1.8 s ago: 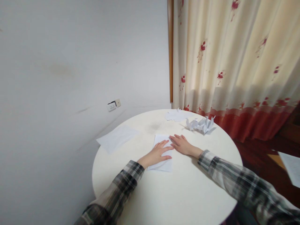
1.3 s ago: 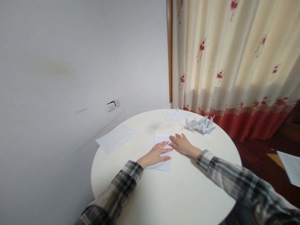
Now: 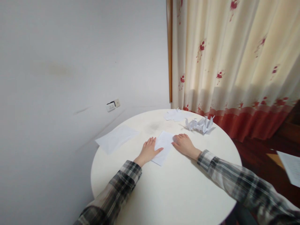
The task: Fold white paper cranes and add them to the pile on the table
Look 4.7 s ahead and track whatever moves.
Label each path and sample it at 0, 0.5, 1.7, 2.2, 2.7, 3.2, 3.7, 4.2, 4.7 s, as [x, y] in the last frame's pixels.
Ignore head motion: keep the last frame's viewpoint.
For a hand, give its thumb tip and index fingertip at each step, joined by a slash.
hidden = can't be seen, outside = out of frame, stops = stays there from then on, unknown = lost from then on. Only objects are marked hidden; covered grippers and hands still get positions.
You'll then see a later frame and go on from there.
folded white paper sheet: [162, 148] [163, 147] [164, 143] [168, 138] [168, 136] [169, 134] [169, 133] [167, 131] [167, 137]
left hand: [162, 149]/[156, 139] [162, 149]/[158, 141] [160, 142]/[160, 141] [165, 147]/[166, 143] [165, 147]/[167, 145] [166, 148]/[167, 145] [165, 148]/[166, 144] [164, 146]/[165, 142] [164, 145]/[164, 142]

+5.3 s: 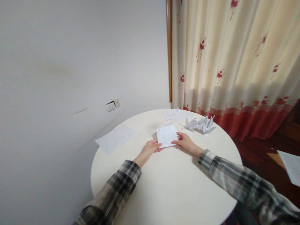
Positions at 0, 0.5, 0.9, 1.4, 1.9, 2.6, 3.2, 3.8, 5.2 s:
folded white paper sheet: [167, 136] [167, 135] [167, 135] [167, 136] [164, 141] [168, 140] [168, 141] [166, 143] [171, 147]
right hand: [172, 143]/[173, 138] [172, 143]/[173, 138] [172, 143]/[172, 138] [172, 144]/[172, 138] [171, 151]/[168, 143] [174, 137]/[174, 140] [173, 138]/[174, 139] [172, 140]/[171, 141] [177, 140]/[175, 138]

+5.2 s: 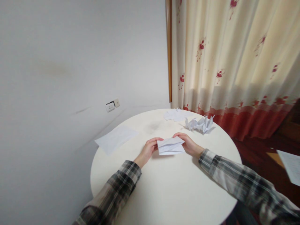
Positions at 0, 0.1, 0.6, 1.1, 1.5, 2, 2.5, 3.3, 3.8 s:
folded white paper sheet: [171, 146] [171, 146] [171, 147] [171, 149] [171, 148] [172, 149] [171, 152] [170, 157] [170, 158]
left hand: [159, 143]/[163, 140] [159, 143]/[163, 141] [159, 143]/[162, 142] [159, 143]/[162, 142] [159, 142]/[162, 141] [159, 143]/[162, 142] [161, 142]/[164, 139] [165, 148]/[166, 143] [165, 148]/[166, 144]
right hand: [177, 139]/[174, 138] [177, 139]/[174, 138] [177, 140]/[175, 139] [177, 136]/[175, 139] [175, 140]/[174, 139] [174, 141]/[173, 138] [173, 144]/[172, 141] [172, 147]/[170, 143] [171, 147]/[170, 144]

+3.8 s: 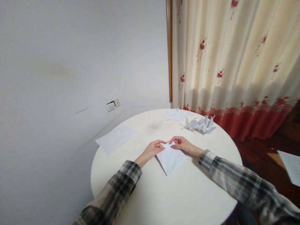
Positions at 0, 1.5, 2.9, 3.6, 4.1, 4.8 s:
folded white paper sheet: [171, 158] [166, 147] [167, 157] [168, 157] [167, 153] [167, 153]
left hand: [166, 149]/[166, 144] [161, 142]/[160, 137] [161, 145]/[164, 143] [164, 147]/[164, 144] [162, 142]/[161, 141] [162, 143]/[161, 141]
right hand: [172, 147]/[170, 144] [173, 141]/[175, 143] [172, 148]/[173, 147] [172, 148]/[173, 147] [173, 140]/[174, 142] [173, 140]/[175, 142]

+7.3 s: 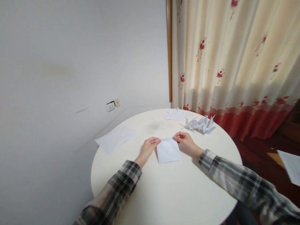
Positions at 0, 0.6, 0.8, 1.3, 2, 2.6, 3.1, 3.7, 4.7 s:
folded white paper sheet: [168, 151] [168, 162] [168, 164] [167, 163] [168, 151] [169, 154] [172, 152] stops
left hand: [161, 141]/[161, 141] [167, 148]/[167, 149] [167, 147]/[167, 151] [167, 148]/[167, 151] [162, 141]/[160, 142] [162, 148]/[169, 148] [167, 153]/[172, 149] [168, 160]/[173, 149] [167, 165]/[172, 149]
right hand: [174, 138]/[175, 139] [170, 146]/[172, 147] [169, 147]/[172, 148] [170, 146]/[172, 147] [175, 137]/[176, 139] [174, 142]/[175, 145] [177, 140]/[177, 142] stops

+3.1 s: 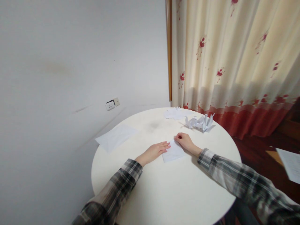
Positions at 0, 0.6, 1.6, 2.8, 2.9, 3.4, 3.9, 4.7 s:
folded white paper sheet: [172, 151] [174, 151] [173, 151] [168, 145] [168, 145] [169, 144] [167, 144] [166, 144]
left hand: [167, 151]/[172, 147] [168, 158]/[173, 148] [167, 163]/[172, 148] [164, 150]/[165, 140] [165, 152]/[164, 140] [165, 150]/[164, 139] [158, 139]/[160, 143] [162, 145]/[167, 145]
right hand: [177, 138]/[176, 141] [177, 138]/[177, 141] [177, 138]/[177, 140] [179, 140]/[178, 138] [178, 139]/[176, 137] [179, 132]/[177, 135] [176, 134]/[173, 128] [172, 147]/[169, 137]

